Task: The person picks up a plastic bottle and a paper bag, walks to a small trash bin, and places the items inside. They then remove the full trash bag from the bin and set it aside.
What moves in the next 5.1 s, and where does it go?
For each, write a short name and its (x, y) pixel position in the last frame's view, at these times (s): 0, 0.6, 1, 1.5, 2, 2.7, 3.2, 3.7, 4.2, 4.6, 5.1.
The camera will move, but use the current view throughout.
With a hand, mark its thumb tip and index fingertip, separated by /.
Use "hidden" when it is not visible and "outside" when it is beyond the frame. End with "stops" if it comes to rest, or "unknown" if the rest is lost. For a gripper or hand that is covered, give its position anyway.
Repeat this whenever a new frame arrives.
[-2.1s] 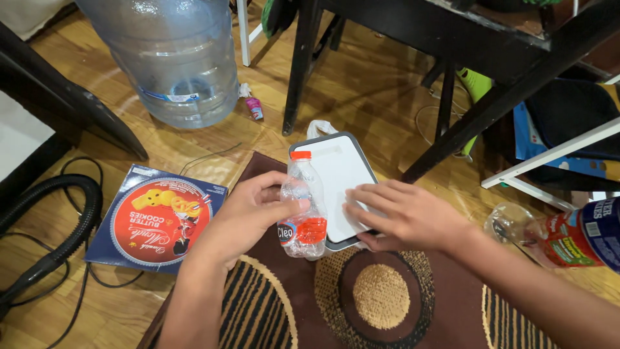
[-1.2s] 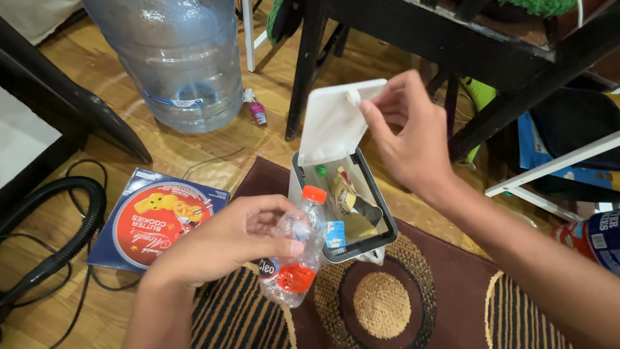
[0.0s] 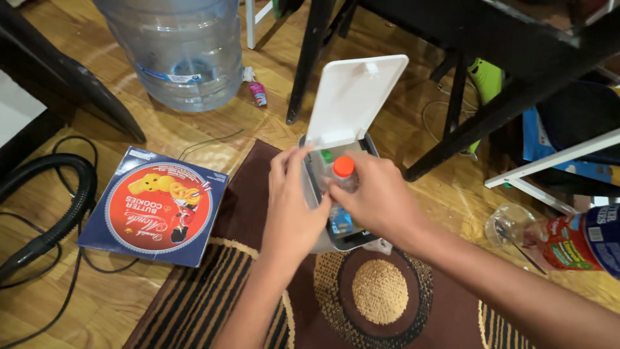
clear plastic bottle with orange cap: (342, 179) (372, 163) (362, 168) (363, 165) hidden hidden hidden hidden hidden hidden hidden
small white trash bin with liner: (341, 199) (341, 199) (341, 199) (354, 202) (337, 199) (346, 198) (341, 198) (337, 199) (336, 199) (346, 201) (343, 200)
small blue carton: (340, 221) (340, 221) (340, 221) (340, 221) (340, 221) (340, 221) (336, 213) (330, 218) (351, 206) (366, 166) (333, 197)
left hand: (328, 194)/(311, 151) (330, 185)/(333, 174) (324, 169)/(308, 162) (329, 175)/(319, 164) (321, 171)/(316, 155) (319, 167)/(316, 159) (320, 170)/(314, 165) (317, 170)/(313, 166) (319, 174)/(310, 171) (322, 176)/(314, 178) (318, 165)/(314, 163)
right hand: (330, 186)/(335, 169) (367, 156)/(383, 151) (356, 166)/(376, 143) (345, 189)/(355, 166) (344, 198)/(335, 173) (347, 233)/(334, 201) (340, 221)/(335, 200) (336, 231)/(329, 202) (372, 213)/(365, 176) (375, 184)/(381, 147) (343, 198)/(340, 187)

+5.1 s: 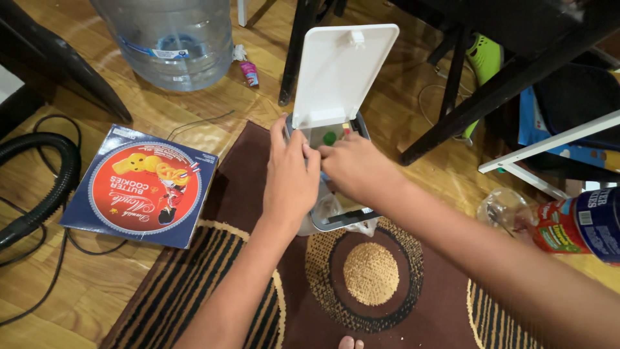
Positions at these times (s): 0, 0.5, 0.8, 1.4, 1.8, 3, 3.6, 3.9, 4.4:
white bin lid with grey frame: (340, 76) (340, 76) (340, 76) (340, 76) (340, 76) (332, 79) (355, 93) stops
small white trash bin with liner: (332, 176) (336, 177) (335, 175) (336, 175) (340, 191) (332, 182) (348, 179) (353, 182) (353, 182)
small blue carton: (325, 177) (322, 203) stops
yellow foil snack wrapper: (341, 146) (341, 146) (344, 172) (340, 174) (349, 197) (354, 174) stops
left hand: (309, 143)/(304, 141) (312, 153)/(301, 160) (341, 161)/(304, 162) (333, 181)/(306, 162) (332, 212)/(310, 180) (320, 175)/(307, 163) (327, 138)/(317, 127) (316, 148)/(308, 135) (357, 161)/(346, 158)
right hand: (335, 179)/(332, 168) (366, 166)/(366, 159) (352, 186)/(352, 174) (363, 190)/(369, 187) (370, 228)/(377, 223) (360, 144)/(360, 115) (586, 208)/(582, 213) outside outside

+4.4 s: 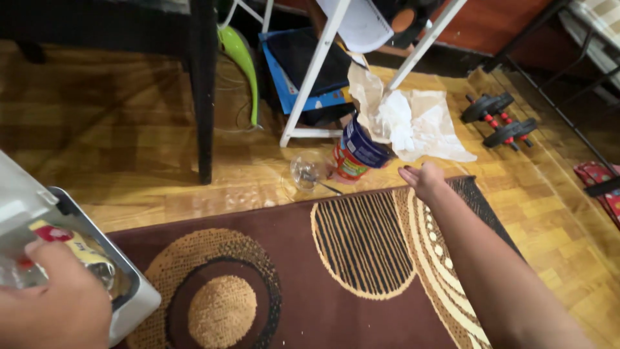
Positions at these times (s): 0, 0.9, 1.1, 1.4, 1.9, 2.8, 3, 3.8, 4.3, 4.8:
small white trash bin with liner: (82, 271) (82, 271) (82, 271) (82, 271) (82, 271) (82, 271) (82, 271) (82, 271) (82, 271) (56, 305)
brown paper with white tissue: (407, 118) (408, 117) (367, 158) (258, 283) (248, 287) (260, 271) (251, 268) (55, 254) outside outside
left hand: (40, 256)/(37, 254) (201, 263)/(204, 258) (252, 291)/(254, 274) (234, 319)/(226, 293) (230, 324)/(203, 273) (254, 303)/(259, 276) (248, 299)/(252, 270) (128, 298)/(99, 263) outside outside
right hand: (421, 161)/(414, 160) (421, 162)/(415, 155) (396, 202)/(389, 189) (317, 281)/(308, 270) (310, 289)/(300, 269) (278, 308)/(268, 303) (305, 280)/(294, 278) (134, 305)/(151, 238) (30, 205)/(39, 178) (14, 261)/outside

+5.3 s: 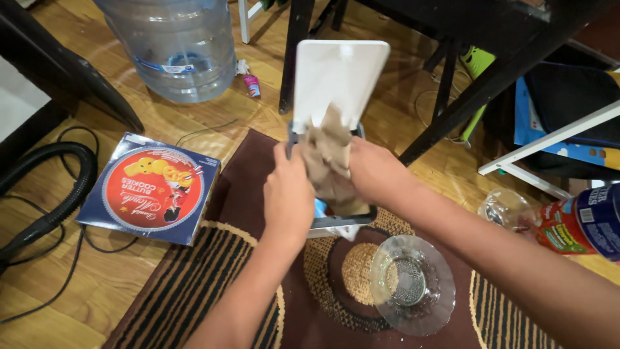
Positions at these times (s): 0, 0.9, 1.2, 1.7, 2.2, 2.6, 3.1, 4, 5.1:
white bin lid with grey frame: (337, 82) (337, 82) (337, 82) (337, 82) (337, 82) (357, 127) (363, 127) (409, 84) (433, 181)
small white trash bin with liner: (331, 189) (338, 180) (340, 178) (340, 197) (343, 177) (343, 179) (343, 183) (357, 203) (335, 193)
brown paper with white tissue: (329, 160) hidden hidden hidden hidden (338, 199) stops
left hand: (302, 176)/(301, 154) (310, 165)/(305, 153) (309, 165)/(305, 152) (315, 173)/(310, 149) (315, 143)/(297, 117) (313, 132)/(316, 113) (318, 134)/(317, 129) (312, 150)/(321, 156) (304, 134)/(299, 133)
right hand: (331, 178)/(325, 154) (314, 190)/(314, 183) (322, 175)/(322, 168) (319, 171)/(313, 161) (383, 144)/(389, 139) (369, 131)/(359, 116) (376, 136)/(369, 129) (412, 92)/(405, 98) (418, 209)/(414, 211)

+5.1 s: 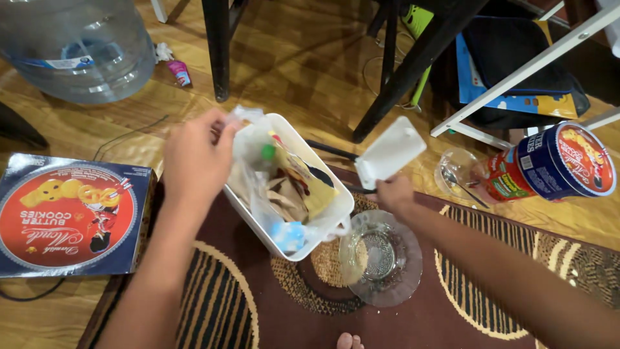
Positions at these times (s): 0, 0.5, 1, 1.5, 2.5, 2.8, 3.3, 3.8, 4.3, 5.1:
white bin lid with grey frame: (387, 155) (329, 170) stops
small white trash bin with liner: (287, 186) (272, 176) stops
clear glass plate: (381, 257) (381, 257) (392, 266) (408, 245) stops
small glass bowl with spoon: (458, 174) (458, 174) (458, 174) (458, 174) (461, 164) (435, 208) (418, 261) (423, 253) stops
left hand: (238, 126)/(233, 126) (309, 140)/(296, 103) (443, 239)/(437, 232) (413, 248)/(408, 241) (369, 256)/(367, 250) (374, 250)/(369, 242) (405, 247)/(401, 236) (364, 172)/(372, 157) (343, 176)/(342, 176) (368, 214)/(373, 190)
right hand: (378, 183)/(375, 185) (399, 220)/(407, 216) (418, 264)/(417, 260) (464, 242)/(463, 238) (469, 193)/(455, 193) (468, 214)/(454, 225) (452, 275)/(452, 277) (361, 158)/(352, 149) (368, 129)/(369, 131) (439, 166)/(448, 153)

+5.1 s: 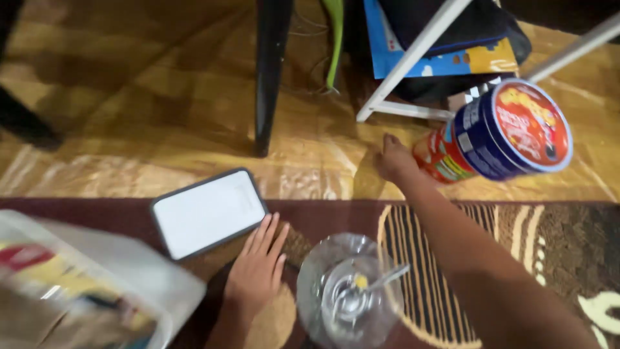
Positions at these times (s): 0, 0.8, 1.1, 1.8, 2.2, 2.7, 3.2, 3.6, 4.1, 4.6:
small white trash bin with liner: (82, 286) (82, 286) (82, 286) (82, 286) (82, 286) (140, 269) (165, 265) (186, 264) stops
small green cap: hidden (375, 117) (374, 117) (210, 163) (71, 323) (71, 323) (71, 323) (71, 323) hidden hidden
small pink pouch: outside outside outside outside outside outside outside outside outside (17, 124)
left hand: (282, 256)/(282, 222) (279, 251)/(279, 219) (279, 252)/(281, 219) (316, 333)/(313, 323) unknown
right hand: (376, 152)/(383, 133) (382, 138)/(390, 125) (374, 133)/(371, 118) (196, 199)/(192, 173) outside outside/(50, 196) (57, 225)/(79, 264) (48, 200)/(69, 200) outside outside

